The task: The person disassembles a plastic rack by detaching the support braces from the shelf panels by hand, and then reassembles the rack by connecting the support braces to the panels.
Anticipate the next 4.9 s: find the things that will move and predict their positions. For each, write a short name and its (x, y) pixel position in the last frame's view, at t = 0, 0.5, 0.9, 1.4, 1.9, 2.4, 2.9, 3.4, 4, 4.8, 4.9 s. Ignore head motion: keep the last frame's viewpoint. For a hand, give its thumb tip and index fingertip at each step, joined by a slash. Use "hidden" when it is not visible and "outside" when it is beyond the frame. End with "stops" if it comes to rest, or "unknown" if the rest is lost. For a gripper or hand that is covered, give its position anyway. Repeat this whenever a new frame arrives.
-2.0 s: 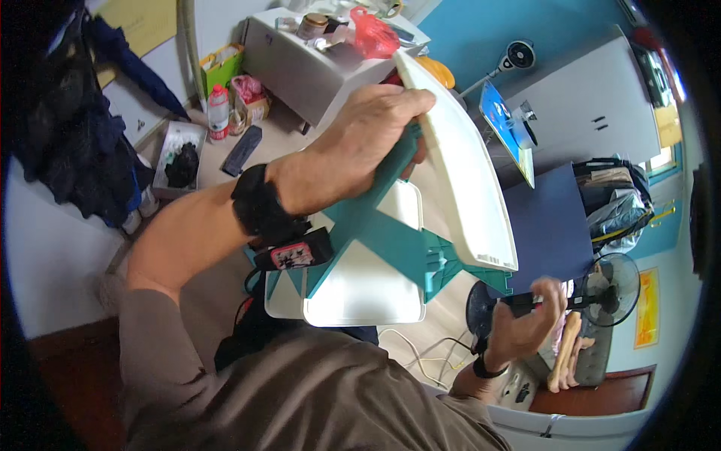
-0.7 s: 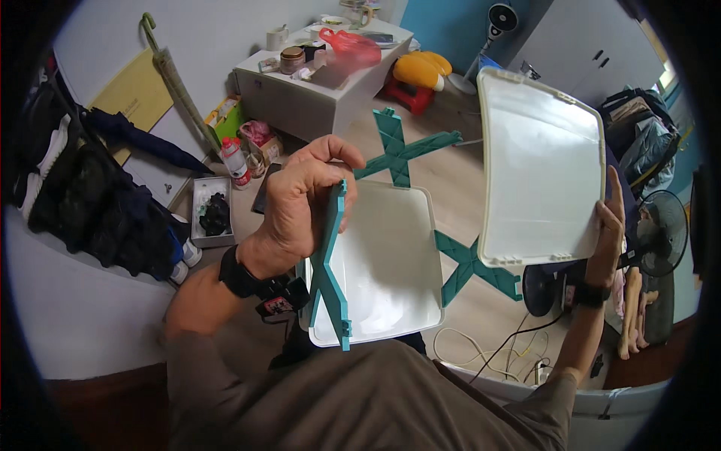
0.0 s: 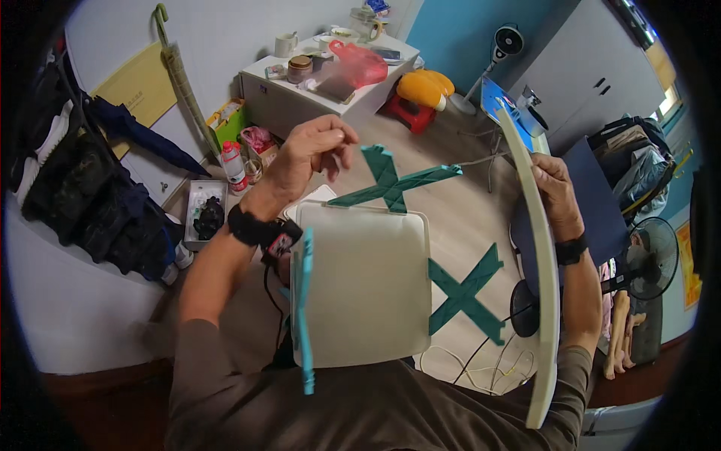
white plastic shelf panel: (544, 259) (498, 296) (479, 286) (457, 267) (457, 294) (446, 302) (453, 307) (500, 306) (452, 324) (463, 301) (472, 291)
white plastic rack with teal cross braces: (363, 288) (350, 285) (358, 289) (383, 289) (387, 282) (391, 276) (401, 267) (395, 287) (375, 309) (385, 293) (390, 293)
left hand: (338, 131)/(353, 140) (404, 182)/(413, 204) (391, 180)/(381, 188) (446, 193)/(422, 218) (444, 196)/(424, 208) (462, 204)/(458, 200) (465, 190)/(450, 196) (477, 238)/(469, 245) (479, 274)/(472, 259) (492, 244)/(492, 248) (490, 239)/(491, 243)
right hand: (529, 166)/(523, 176) (501, 192)/(513, 208) (502, 188)/(509, 203) (500, 220)/(501, 221) (490, 257)/(491, 249) (457, 294)/(454, 281) (462, 309)/(468, 295) (510, 297)/(505, 285) (430, 355)/(426, 355) (444, 367)/(457, 343) (450, 371)/(463, 341)

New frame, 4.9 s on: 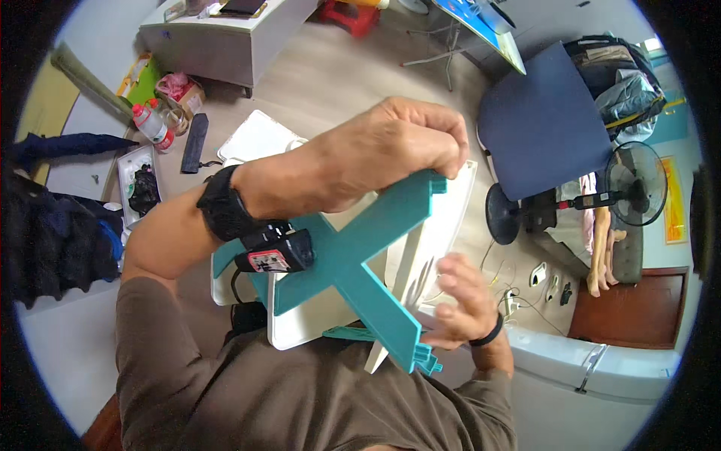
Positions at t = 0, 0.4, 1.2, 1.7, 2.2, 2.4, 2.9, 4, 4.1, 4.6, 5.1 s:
white plastic shelf panel: (430, 254) (430, 260) (438, 247) (483, 279) (507, 290) (515, 293) (518, 298) (511, 297) (513, 294) (487, 285) (446, 296)
white plastic rack with teal cross braces: (310, 265) (324, 269) (313, 263) (319, 264) (321, 259) (320, 251) (324, 253) (320, 250) (321, 246) (333, 253) (309, 254)
left hand: (454, 167)/(456, 173) (434, 168)/(437, 174) (423, 210)/(425, 183) (439, 218)/(428, 229) (453, 225)/(451, 241) (459, 224)/(452, 249) (452, 218)/(443, 255) (439, 223)/(439, 256) (443, 219)/(443, 253) (501, 175)/(498, 192) (497, 198)/(489, 215)
right hand: (419, 334)/(429, 307) (446, 166)/(449, 137) (453, 164)/(450, 163) (483, 146)/(479, 177) (520, 167)/(500, 177) (535, 168)/(506, 174) (537, 159)/(504, 169) (519, 164)/(493, 168) (518, 163)/(493, 166) (484, 153)/(480, 157) unknown

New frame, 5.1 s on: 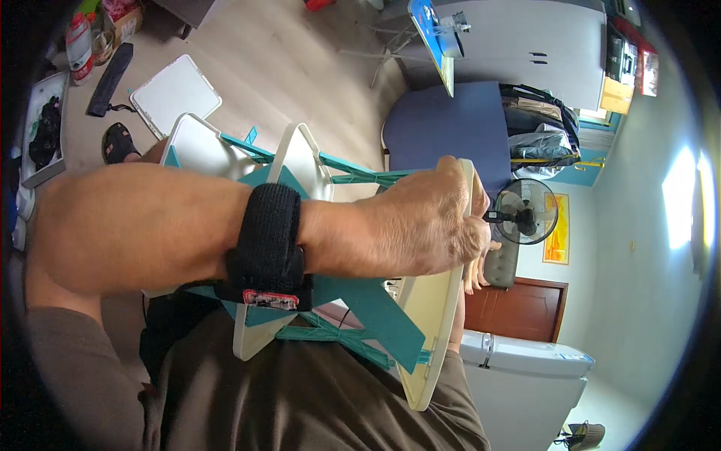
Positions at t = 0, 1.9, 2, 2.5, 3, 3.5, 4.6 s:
white plastic shelf panel: (434, 293) (440, 270) (440, 269) (435, 258) (417, 271) (414, 276) (414, 259)
white plastic rack with teal cross braces: (282, 248) (280, 249) (280, 249) (281, 233) (270, 246) (280, 239) (300, 250)
left hand: (491, 229)/(468, 235) (415, 334)/(463, 300) (412, 337)/(463, 303) (419, 322)/(450, 295) (396, 271)/(473, 239) (417, 200)/(453, 208) (340, 313)/(409, 290)

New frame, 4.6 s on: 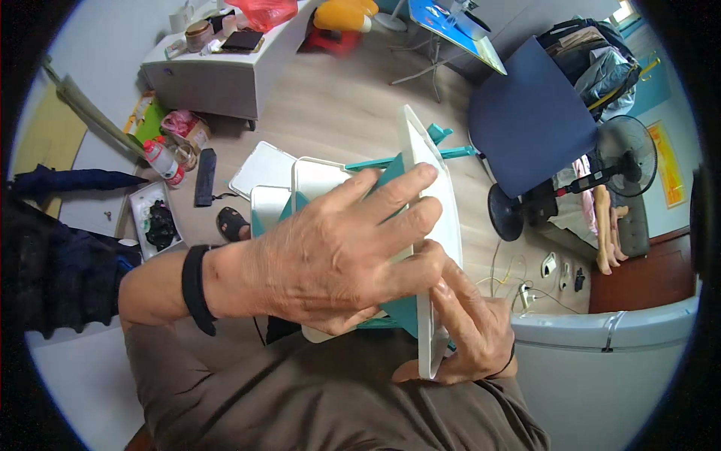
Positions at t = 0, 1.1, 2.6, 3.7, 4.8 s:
white plastic shelf panel: (437, 231) (413, 138) (278, 283) (276, 279) (275, 277)
white plastic rack with teal cross braces: (327, 242) (429, 267) (373, 244) (371, 231) (370, 236)
left hand: (376, 292)/(425, 259) (335, 103)/(297, 70) (229, 143)/(258, 146) (206, 145)/(210, 187) (213, 131)/(221, 139)
right hand: (398, 366)/(433, 272) (468, 236)/(460, 203) (326, 243)/(340, 236) (315, 253)/(323, 251) (308, 244)/(326, 242)

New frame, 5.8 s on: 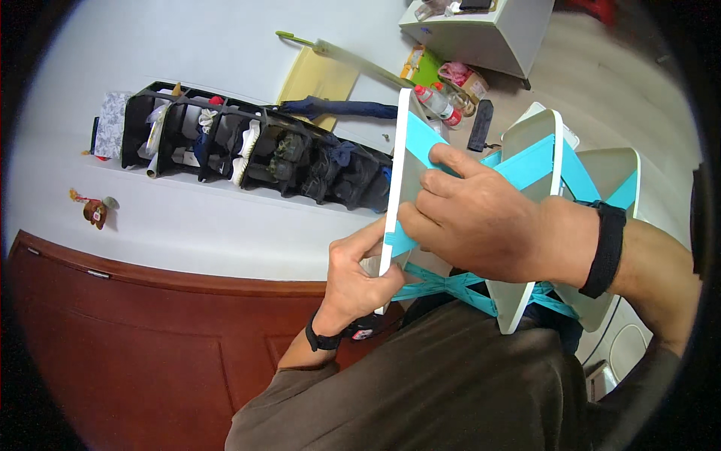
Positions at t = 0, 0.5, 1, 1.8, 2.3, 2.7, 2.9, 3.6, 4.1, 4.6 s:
white plastic shelf panel: (401, 197) (404, 191) (405, 190) (407, 188) (411, 189) (410, 178) (404, 182) (416, 185) (560, 172) (612, 165)
white plastic rack with teal cross braces: (524, 225) (529, 220) (529, 219) (533, 221) (534, 219) (531, 215) (527, 211) (509, 210) (540, 192) (499, 192)
left hand: (394, 264)/(400, 214) (390, 264)/(402, 213) (383, 264)/(397, 212) (385, 267)/(398, 219) (396, 259)/(405, 199) (406, 249)/(395, 170) (352, 181)/(373, 132) (423, 104)/(423, 52) (404, 152)/(425, 140) (388, 79)/(441, 104)
right hand: (436, 239)/(428, 218) (439, 236)/(441, 217) (447, 234)/(451, 220) (459, 231)/(464, 222) (457, 239)/(459, 227) (457, 230)/(441, 200) (480, 223)/(444, 166) (491, 199)/(511, 171) (672, 103)/(649, 100) (672, 122)/(646, 112)

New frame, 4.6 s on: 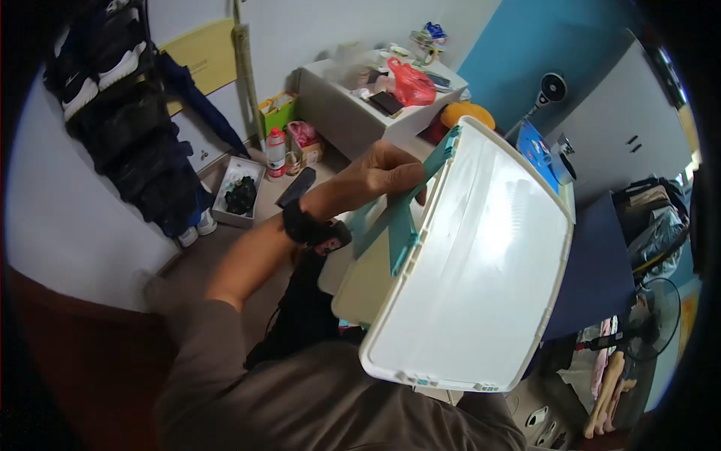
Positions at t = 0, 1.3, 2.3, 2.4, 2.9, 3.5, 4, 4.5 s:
white plastic shelf panel: (479, 265) (487, 309) (490, 309) (488, 309) (497, 310) (497, 303) (503, 315) (501, 315)
white plastic rack with teal cross braces: (377, 265) (432, 293) (451, 287) (457, 287) (449, 288) (413, 280) (410, 286) (414, 281)
left hand: (426, 169)/(415, 198) (499, 270)/(480, 275) (496, 251)/(477, 267) (496, 247)/(478, 265) (490, 253)/(476, 267) (508, 271)/(501, 285) (518, 275)/(503, 288) (511, 277)/(495, 279)
right hand: (505, 247)/(486, 237) (506, 225)/(480, 231) (507, 215)/(491, 230) (508, 212)/(492, 229) (511, 228)/(494, 240) (535, 238)/(515, 242) (541, 236)/(528, 246) (537, 231)/(528, 248)

